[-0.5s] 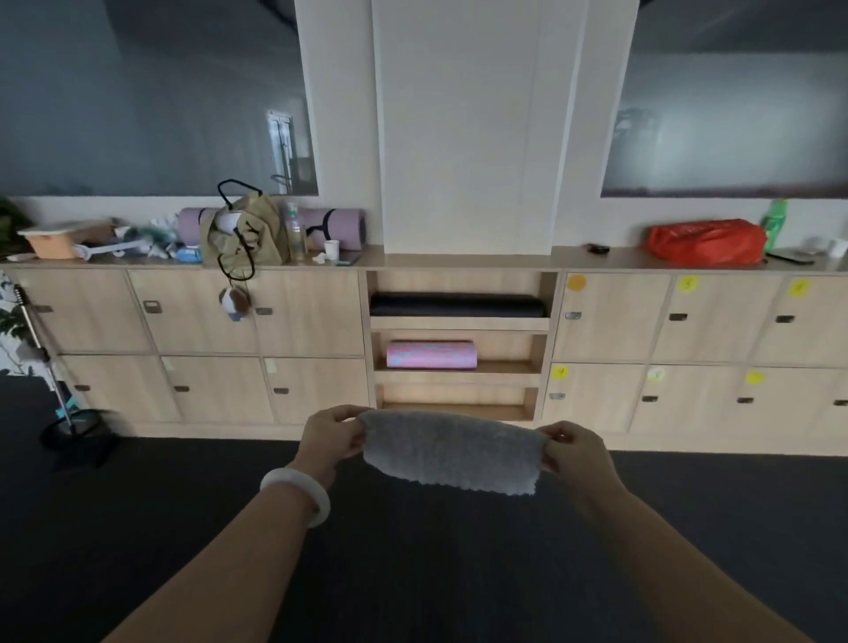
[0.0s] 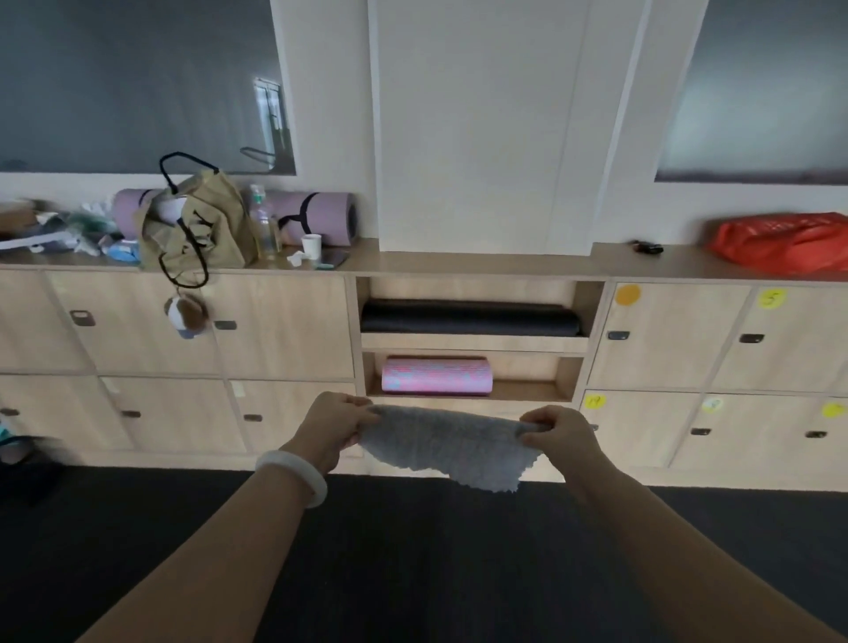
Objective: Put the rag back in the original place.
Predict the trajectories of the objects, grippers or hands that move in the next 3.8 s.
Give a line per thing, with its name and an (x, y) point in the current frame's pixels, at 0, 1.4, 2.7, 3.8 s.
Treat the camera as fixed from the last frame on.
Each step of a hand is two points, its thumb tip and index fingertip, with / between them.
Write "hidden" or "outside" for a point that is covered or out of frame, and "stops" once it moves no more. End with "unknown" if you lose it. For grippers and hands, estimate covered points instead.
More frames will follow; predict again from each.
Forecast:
gray cleaning rag: (450, 445) (426, 236) (403, 253) (411, 256)
left hand: (375, 418)/(374, 411) (423, 215)/(422, 217) (389, 243)/(387, 238) (406, 253)/(408, 251)
right hand: (522, 443)/(520, 428) (426, 214)/(428, 219) (417, 251)/(417, 247) (451, 248)/(452, 245)

